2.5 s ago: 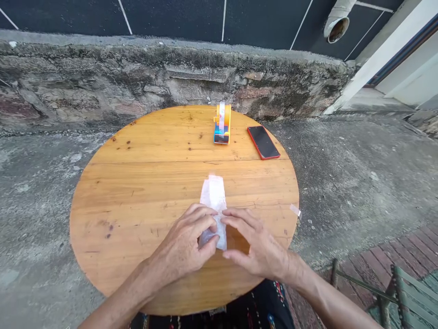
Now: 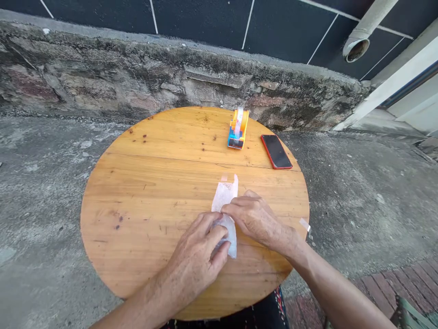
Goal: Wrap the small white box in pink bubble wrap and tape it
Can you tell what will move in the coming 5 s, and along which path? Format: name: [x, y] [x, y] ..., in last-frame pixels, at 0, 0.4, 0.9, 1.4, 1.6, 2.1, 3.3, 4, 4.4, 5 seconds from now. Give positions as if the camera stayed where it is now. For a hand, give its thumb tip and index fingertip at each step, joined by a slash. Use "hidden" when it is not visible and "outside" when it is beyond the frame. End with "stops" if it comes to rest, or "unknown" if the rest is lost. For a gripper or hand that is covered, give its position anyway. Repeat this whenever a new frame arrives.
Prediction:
small white box: [224, 236] [225, 236] [225, 235] [225, 239] [225, 240] [226, 243] [224, 239] [224, 218] [224, 218] [223, 223]
short strip of clear tape: [224, 178] [224, 178] [224, 178] [224, 178] [224, 178] [224, 178] [224, 178] hidden hidden [220, 193]
left hand: [222, 240]/[226, 242] [222, 240]/[228, 242] [225, 239]/[228, 242] [223, 239]/[227, 244] [224, 239]/[226, 244] [225, 241]/[230, 240] [225, 220]/[223, 235] [220, 225]/[225, 204] [221, 215]/[223, 203] [218, 229]/[223, 208]
right hand: [231, 213]/[228, 221] [224, 214]/[218, 218] [234, 215]/[223, 212] [224, 259]/[228, 220] [227, 250]/[228, 219] [222, 255]/[224, 231] [219, 256]/[223, 222] [221, 231]/[217, 216] [224, 218]/[224, 207] [228, 199]/[226, 198]

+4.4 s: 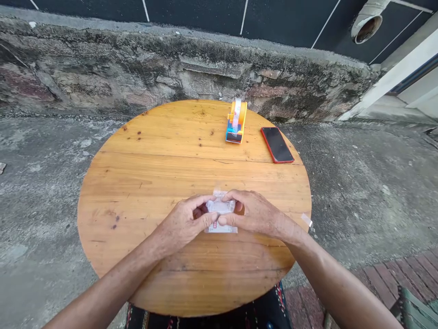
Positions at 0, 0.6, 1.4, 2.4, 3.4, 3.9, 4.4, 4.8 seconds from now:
small white box: [222, 216] [221, 221] [222, 224] [223, 221] [225, 234] [223, 243] stops
pink bubble wrap: [222, 213] [221, 217] [221, 218] [223, 216] [225, 222] [222, 225] stops
left hand: [218, 213]/[221, 201] [215, 227]/[221, 206] [216, 232]/[223, 210] [219, 227]/[226, 209] [216, 241]/[226, 224] [216, 252]/[227, 238] [214, 253]/[225, 240] [216, 256]/[225, 241]
right hand: [222, 216]/[222, 205] [226, 196]/[224, 195] [227, 190]/[225, 190] [221, 186]/[222, 190] [245, 214]/[239, 217] [235, 220]/[233, 229] [230, 231]/[221, 236] [248, 234]/[238, 226]

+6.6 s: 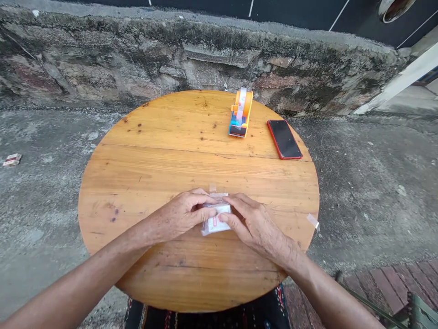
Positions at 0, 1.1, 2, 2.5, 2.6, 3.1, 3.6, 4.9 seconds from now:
small white box: [218, 218] [213, 236] stops
pink bubble wrap: [218, 215] [213, 231] [212, 230] [212, 231] [213, 232] [213, 233] [213, 233] [211, 237]
short strip of clear tape: [213, 188] [213, 188] [206, 201] [206, 206] [206, 207] [203, 218] [206, 223] hidden
left hand: [217, 208]/[227, 204] [209, 251]/[216, 237] [208, 247]/[214, 235] [209, 247]/[214, 237] [209, 247]/[214, 237] [210, 247]/[215, 236] [210, 246]/[215, 237] [198, 255]/[191, 234]
right hand: [223, 216]/[219, 201] [223, 228]/[215, 214] [211, 201]/[207, 197] [213, 201]/[213, 207] [213, 204]/[212, 210] [214, 214]/[210, 227] [212, 217]/[210, 231] [237, 254]/[234, 232]

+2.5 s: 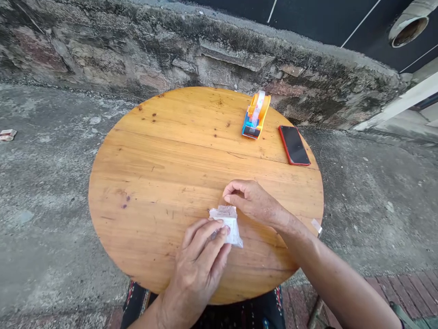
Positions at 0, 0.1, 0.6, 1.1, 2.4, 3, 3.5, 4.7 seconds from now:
short strip of clear tape: [224, 201] [225, 203] [224, 212] [227, 217] hidden [228, 204] [223, 202] [224, 221]
left hand: [223, 241]/[232, 232] [224, 241]/[231, 232] [225, 241]/[232, 231] [225, 240]/[233, 232] [212, 249]/[208, 227] [219, 251]/[222, 234] [221, 244]/[231, 234] [224, 241]/[232, 233]
right hand: [227, 198]/[227, 203] [228, 201]/[226, 206] [231, 210]/[226, 222] [229, 213]/[226, 226] [250, 251]/[248, 229] [254, 243]/[248, 226] [229, 195]/[227, 186] [228, 214]/[216, 212]

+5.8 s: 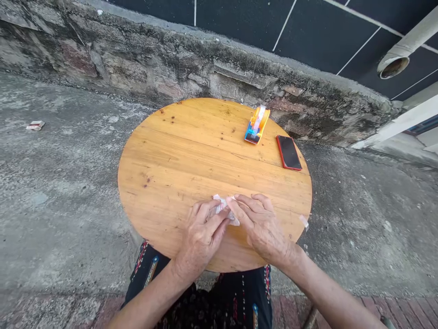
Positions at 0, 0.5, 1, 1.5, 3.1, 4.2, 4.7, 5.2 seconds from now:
small white box: [227, 211] [225, 211] [227, 214] [235, 210] [235, 210] [232, 196] [231, 196] [229, 196]
pink bubble wrap: [227, 209] [226, 210] [228, 213] [233, 211] [233, 211] [231, 197] stops
left hand: [225, 218]/[231, 210] [224, 218]/[230, 210] [224, 220]/[231, 211] [194, 260]/[200, 245] [204, 288]/[209, 293] [221, 217]/[231, 207] [223, 211]/[232, 202] [222, 211]/[231, 203]
right hand: [245, 216]/[226, 200] [243, 211]/[226, 193] [284, 235]/[280, 215] [248, 300]/[245, 288] [252, 299]/[249, 300] [276, 256]/[272, 252] [240, 196]/[234, 192] [235, 189]/[233, 195]

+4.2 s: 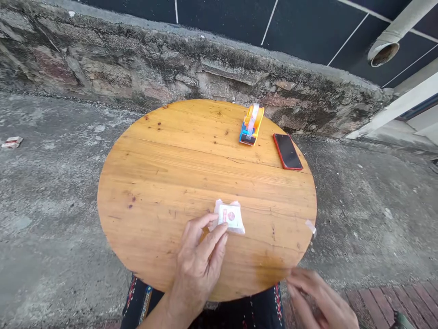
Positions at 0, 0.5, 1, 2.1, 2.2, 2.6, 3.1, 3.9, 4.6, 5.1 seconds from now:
small white box: [230, 217] [229, 216] [227, 216] [227, 219] [228, 219] [229, 223] [231, 235] [228, 242] [226, 226] [227, 229]
pink bubble wrap: [229, 218] [229, 216] [227, 217] [225, 217] [226, 217] [229, 218] [230, 226] [233, 218] [233, 208] [235, 211]
short strip of clear tape: hidden [234, 206] [231, 206] [229, 195] [230, 194] [231, 193] [235, 191] [239, 171] [237, 164] hidden
left hand: [220, 238]/[230, 227] [222, 230]/[231, 219] [221, 230]/[230, 221] [219, 232]/[229, 221] [219, 232]/[229, 222] [225, 233]/[230, 230] [224, 239]/[220, 244] [220, 260]/[229, 256] [222, 239]/[232, 227] [227, 245]/[229, 225]
right hand: [287, 280]/[282, 275] [240, 211]/[232, 207] [234, 203]/[231, 209] [234, 191]/[233, 197] [234, 188]/[233, 194] [234, 186]/[234, 192] [238, 185]/[239, 193] [240, 164]/[243, 170] [240, 157]/[238, 161] [233, 189]/[247, 196]

